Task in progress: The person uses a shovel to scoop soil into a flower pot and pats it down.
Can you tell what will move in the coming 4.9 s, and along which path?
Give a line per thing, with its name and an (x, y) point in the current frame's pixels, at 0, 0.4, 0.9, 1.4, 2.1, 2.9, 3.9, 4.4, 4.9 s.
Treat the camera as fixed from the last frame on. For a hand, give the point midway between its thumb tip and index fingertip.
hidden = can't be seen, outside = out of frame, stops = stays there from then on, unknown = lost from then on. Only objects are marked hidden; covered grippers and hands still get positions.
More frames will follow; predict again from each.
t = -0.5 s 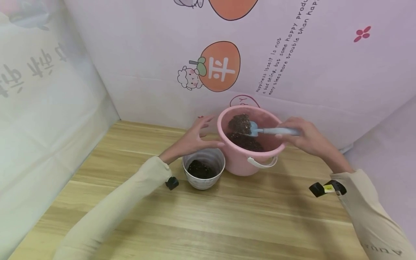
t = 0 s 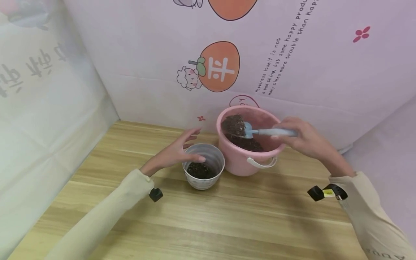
light blue garden shovel: (259, 132) (251, 135) (242, 140) (237, 144) (234, 153) (230, 165) (223, 162) (223, 160) (228, 153)
left hand: (207, 142) (203, 153) (202, 160) (203, 161) (197, 174) (197, 171) stops
right hand: (275, 138) (268, 140) (259, 144) (254, 146) (252, 158) (248, 165) (245, 158) (246, 156) (251, 154)

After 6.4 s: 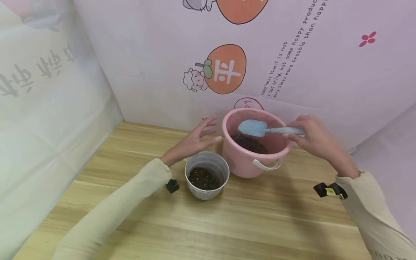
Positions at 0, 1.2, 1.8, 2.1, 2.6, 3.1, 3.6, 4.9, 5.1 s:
light blue garden shovel: (269, 130) (267, 136) (254, 139) (254, 139) (254, 140) (253, 142) (250, 141) (266, 129) (266, 131)
left hand: (223, 127) (235, 129) stops
right hand: (288, 135) (281, 131) (264, 138) (264, 140) (265, 143) (261, 143) (261, 137) (282, 134) (283, 136)

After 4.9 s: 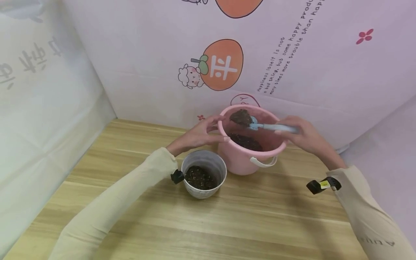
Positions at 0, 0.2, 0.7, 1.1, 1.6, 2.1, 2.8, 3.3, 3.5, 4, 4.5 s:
light blue garden shovel: (263, 126) (263, 128) (264, 130) (264, 131) (262, 132) (257, 136) (246, 148) (240, 158) (239, 161) (233, 160) (228, 160)
left hand: (230, 127) (230, 128) (227, 125) (218, 132) (210, 157) (203, 165) stops
right hand: (279, 131) (280, 133) (281, 135) (281, 136) (279, 138) (275, 141) (264, 151) (258, 160) (256, 163) (254, 158) (250, 156)

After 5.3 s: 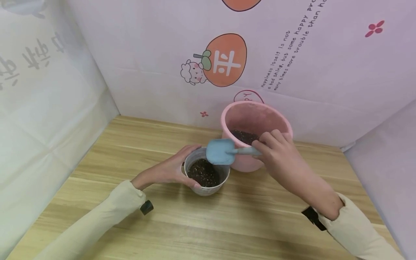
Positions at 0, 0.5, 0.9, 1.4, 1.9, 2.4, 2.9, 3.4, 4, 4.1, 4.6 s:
light blue garden shovel: (236, 151) (249, 143) (267, 126) (274, 120) (270, 127) (254, 132) (250, 134) (249, 135) (248, 136) (247, 136) (252, 134)
left hand: (205, 164) (207, 139) (219, 128) (230, 124) (237, 122) stops
right hand: (259, 152) (272, 146) (289, 132) (294, 125) (289, 125) (266, 127) (262, 135) (257, 137) (254, 136) (255, 135) (264, 132)

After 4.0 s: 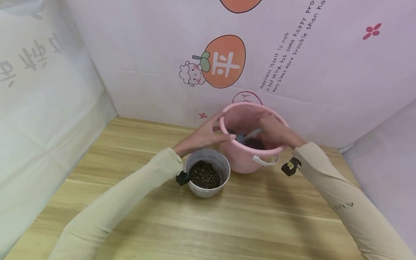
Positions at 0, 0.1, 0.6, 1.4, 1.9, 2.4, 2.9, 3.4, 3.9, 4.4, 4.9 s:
light blue garden shovel: (246, 137) (246, 137) (251, 135) (262, 128) (266, 130) (266, 131) (266, 131) (259, 137) (248, 148) (241, 155) (236, 161)
left hand: (234, 124) (234, 124) (233, 122) (232, 122) (231, 122) (223, 127) (216, 138) (209, 158) (207, 165) stops
right hand: (253, 137) (253, 137) (263, 133) (279, 131) (283, 134) (283, 135) (285, 135) (277, 140) (266, 150) (260, 157) (255, 162)

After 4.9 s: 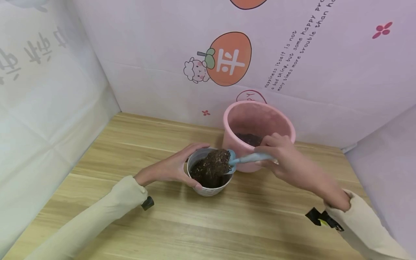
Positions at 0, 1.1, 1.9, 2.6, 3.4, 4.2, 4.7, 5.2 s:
light blue garden shovel: (239, 160) (236, 156) (244, 154) (267, 133) (276, 129) (266, 136) (271, 134) hidden
left hand: (210, 166) (209, 165) (210, 165) (217, 131) (235, 128) (238, 127) stops
right hand: (258, 161) (262, 154) (267, 156) (293, 139) (299, 128) (271, 127) (273, 135) unknown

